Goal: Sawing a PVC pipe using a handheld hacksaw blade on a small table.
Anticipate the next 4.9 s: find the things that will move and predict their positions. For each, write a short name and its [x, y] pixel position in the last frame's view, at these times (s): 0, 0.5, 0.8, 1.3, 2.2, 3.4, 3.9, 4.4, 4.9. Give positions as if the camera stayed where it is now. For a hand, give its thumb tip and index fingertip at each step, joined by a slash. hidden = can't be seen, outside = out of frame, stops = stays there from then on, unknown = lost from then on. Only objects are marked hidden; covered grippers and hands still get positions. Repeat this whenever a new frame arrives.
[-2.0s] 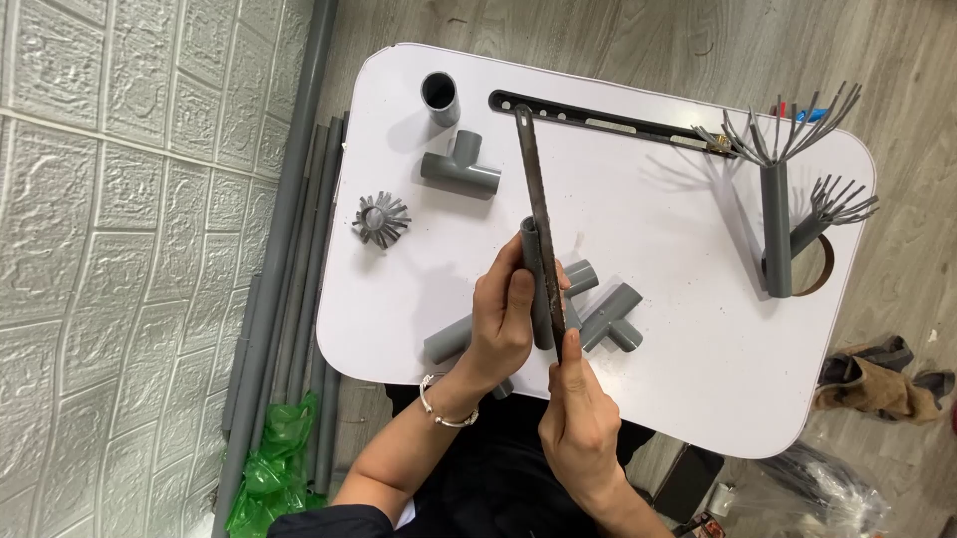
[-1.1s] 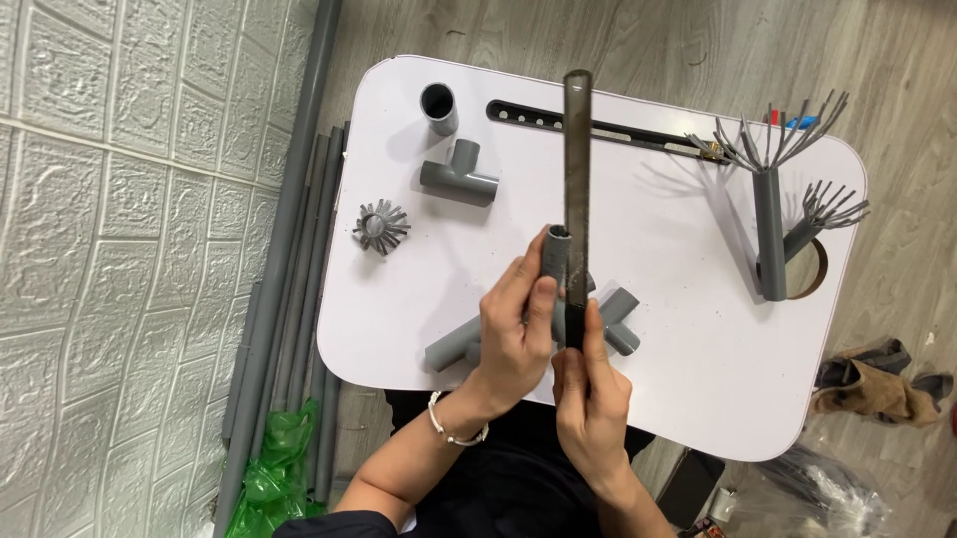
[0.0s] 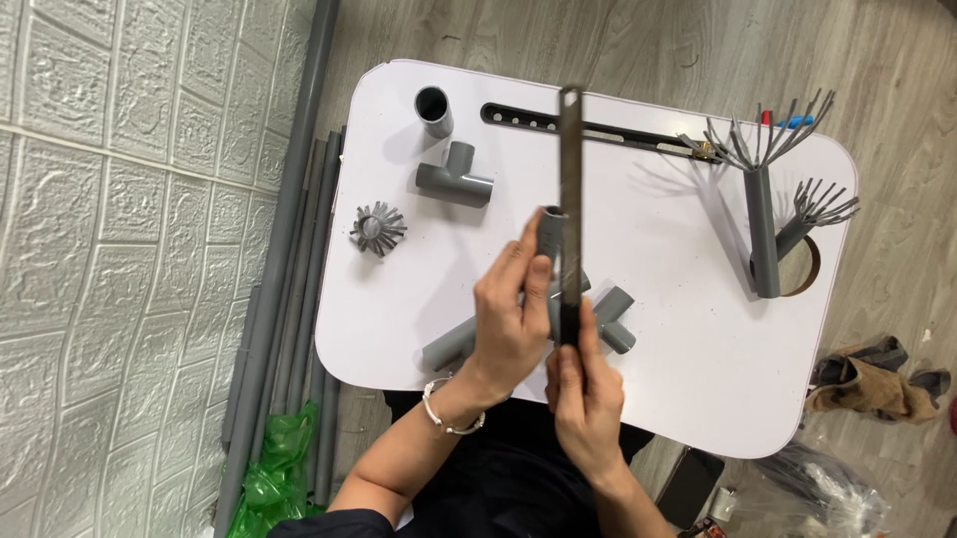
short gray PVC pipe: [547, 248] [532, 229] [538, 227] [524, 219] [546, 253] [539, 277] [565, 308] [562, 302] [560, 293]
hacksaw blade with black taped handle: [570, 227] [552, 237] [559, 232] [640, 227] [534, 274] [624, 209] [660, 154] [685, 162] [626, 185]
left hand: [548, 261]/[546, 212] [532, 242]/[530, 195] [537, 240]/[535, 192] [524, 229]/[520, 179] [536, 311]/[548, 234] [533, 304]/[548, 248] [561, 335]/[580, 269] [553, 331]/[574, 271] [549, 311]/[569, 264]
right hand: [561, 357]/[585, 298] [548, 360]/[568, 301] [552, 356]/[573, 297] [596, 357]/[638, 314] [610, 337]/[617, 303] [655, 294]/[664, 259] [563, 291]/[622, 232] [575, 305]/[618, 259] [641, 305]/[618, 285]

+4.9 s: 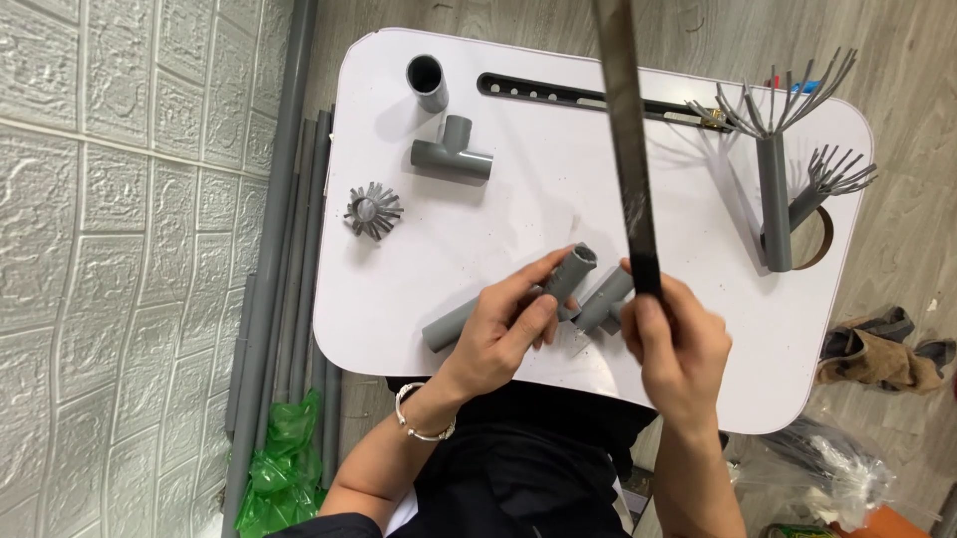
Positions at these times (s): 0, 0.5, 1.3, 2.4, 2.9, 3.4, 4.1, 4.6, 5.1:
short gray PVC pipe: [561, 281] [550, 273] [548, 274] [541, 270] [507, 282] [496, 271] [502, 266] [511, 270] [524, 277]
hacksaw blade with black taped handle: [631, 164] [584, 230] [586, 235] [577, 233] [574, 245] [587, 241] [579, 241] [586, 238] [587, 236]
left hand: [550, 300]/[570, 250] [547, 298]/[557, 248] [551, 297]/[552, 245] [539, 292]/[546, 242] [554, 296]/[557, 272] [539, 274]/[541, 269] [540, 269]/[554, 250] [553, 281]/[563, 257] [568, 288]/[569, 277]
right hand: [646, 292]/[622, 272] [613, 362]/[615, 318] [591, 358]/[598, 316] [589, 363]/[584, 318] [587, 368]/[579, 328] [592, 367]/[588, 327] [590, 366]/[583, 329] [594, 364]/[590, 325] [592, 360]/[589, 322]

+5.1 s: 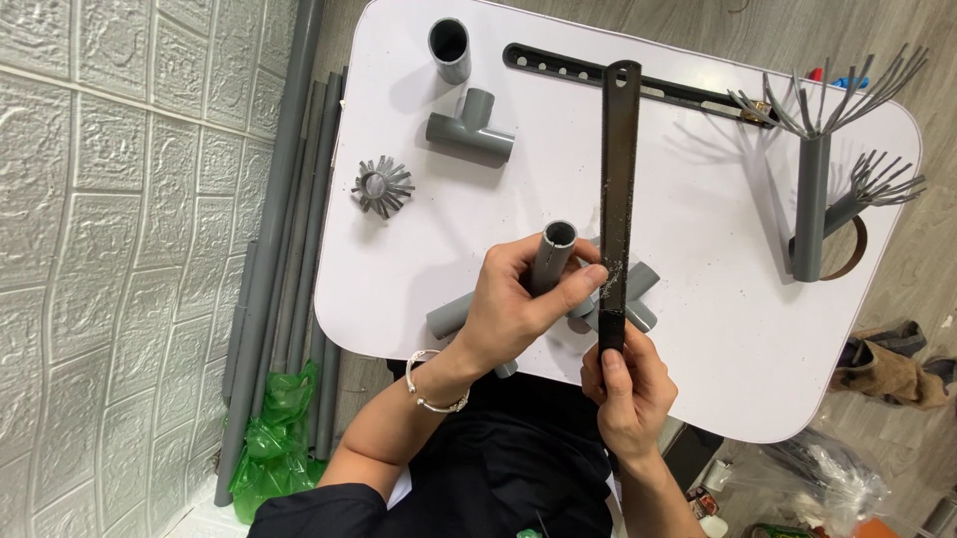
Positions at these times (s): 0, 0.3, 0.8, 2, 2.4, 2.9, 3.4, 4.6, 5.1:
short gray PVC pipe: [549, 263] [551, 261] [552, 264] [534, 254] [523, 220] [544, 160] [588, 112] [584, 144] [587, 144]
hacksaw blade with black taped handle: [616, 221] [621, 215] [637, 210] [602, 226] [587, 236] [668, 219] [722, 95] [635, 95] [629, 100]
left hand: [596, 279]/[597, 267] [596, 279]/[602, 266] [596, 276]/[598, 279] [581, 268]/[586, 252] [573, 226]/[574, 224] [588, 161]/[594, 175] [639, 124]/[622, 130] [571, 92]/[615, 138] [570, 92]/[613, 137]
right hand: [609, 353]/[609, 313] [613, 352]/[614, 308] [618, 351]/[620, 308] [604, 357]/[600, 317] [601, 354]/[595, 316] [655, 348]/[661, 302] [728, 237]/[724, 190] [663, 231]/[661, 174] [655, 232]/[649, 176]

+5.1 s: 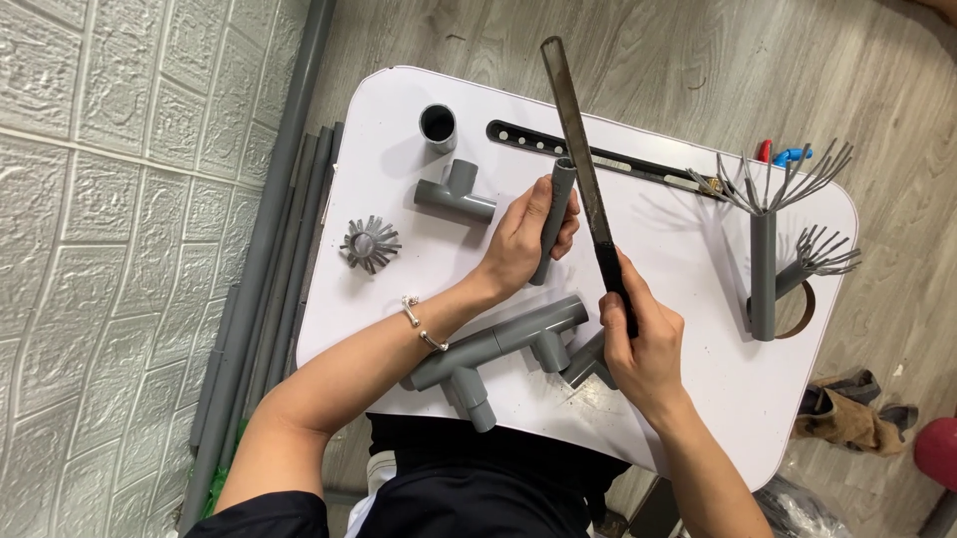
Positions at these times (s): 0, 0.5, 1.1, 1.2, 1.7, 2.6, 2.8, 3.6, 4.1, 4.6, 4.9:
short gray PVC pipe: [553, 218] [550, 218] [555, 229] [561, 232] [577, 205] [568, 203] [565, 204] [572, 207] [567, 198] [591, 210] [588, 208]
hacksaw blade with black taped handle: [588, 182] [575, 197] [570, 193] [574, 194] [601, 171] [591, 178] [588, 181] [598, 181] [591, 184] [624, 168] [624, 169]
left hand: [537, 175]/[576, 211] [535, 178]/[572, 216] [540, 190]/[570, 230] [546, 195]/[575, 236] [567, 214]/[588, 234] [559, 205]/[582, 229] [552, 201]/[578, 227] [562, 208]/[584, 228] [558, 201]/[581, 224] [577, 220]/[594, 241] [575, 215]/[592, 238]
right hand: [613, 295]/[607, 248] [605, 301]/[598, 254] [595, 304]/[587, 259] [598, 302]/[590, 258] [607, 295]/[610, 246] [631, 288]/[635, 236] [673, 270]/[655, 266] [599, 291]/[615, 245] [609, 295]/[610, 243] [625, 291]/[636, 237] [625, 290]/[634, 238]

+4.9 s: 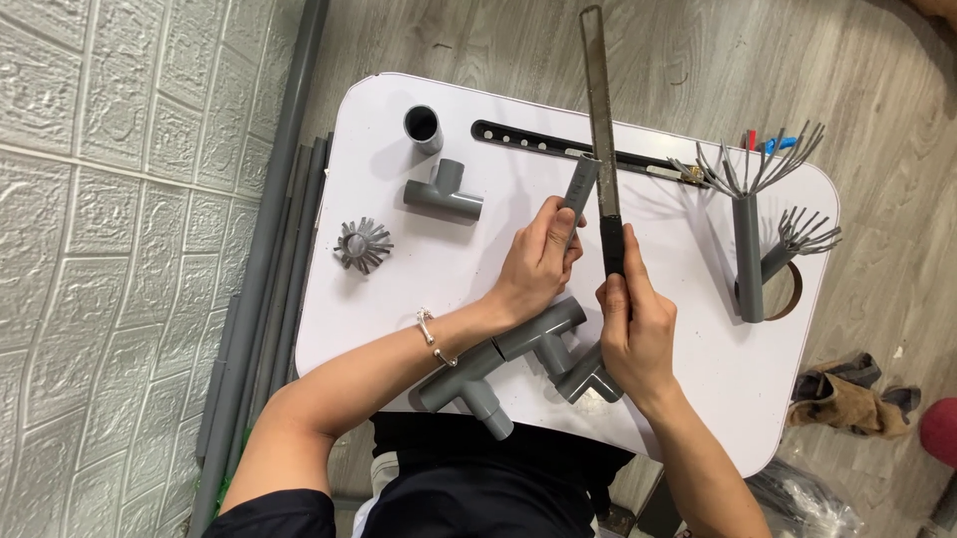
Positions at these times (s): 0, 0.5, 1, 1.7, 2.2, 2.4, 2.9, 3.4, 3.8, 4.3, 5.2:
hacksaw blade with black taped handle: [606, 160] [612, 163] [615, 157] [607, 159] [591, 173] [591, 171] [598, 158] [615, 148] [584, 165] [592, 171] [585, 166]
left hand: [562, 207]/[580, 230] [560, 206]/[577, 230] [564, 207]/[580, 230] [563, 207]/[580, 231] [556, 202]/[575, 226] [555, 202]/[575, 227] [564, 209]/[579, 234] [578, 224]/[589, 245] [550, 201]/[571, 223] [558, 204]/[575, 229] [549, 194]/[572, 221]

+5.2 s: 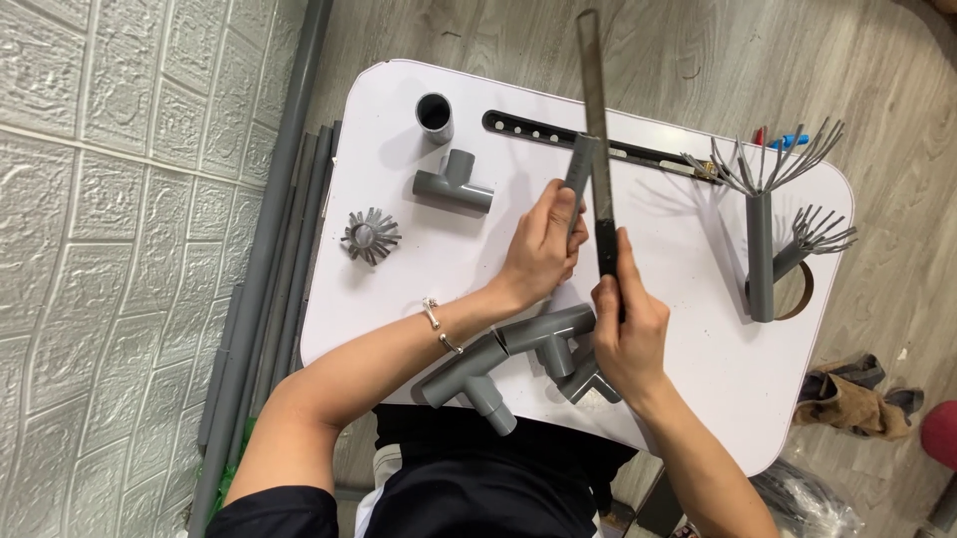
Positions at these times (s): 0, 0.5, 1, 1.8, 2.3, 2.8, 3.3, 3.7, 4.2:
short gray PVC pipe: [576, 182] [588, 201] [575, 191] [585, 192] [586, 192] [570, 180] [608, 212] [571, 176] [568, 176]
hacksaw blade with black taped handle: [600, 161] [611, 148] [598, 154] [609, 163] [612, 162] [597, 163] [645, 148] [627, 147] [609, 162]
left hand: [562, 189]/[583, 217] [578, 210]/[594, 226] [561, 197]/[581, 217] [573, 198]/[586, 221] [574, 200]/[587, 224] [564, 190]/[579, 213] [597, 223]/[599, 241] [562, 191]/[580, 212] [557, 186]/[577, 207]
right hand: [611, 280]/[618, 227] [618, 278]/[626, 224] [613, 283]/[617, 230] [621, 280]/[625, 228] [623, 280]/[628, 228] [619, 279]/[620, 230] [646, 269]/[656, 218] [634, 280]/[640, 228] [626, 283]/[631, 232]

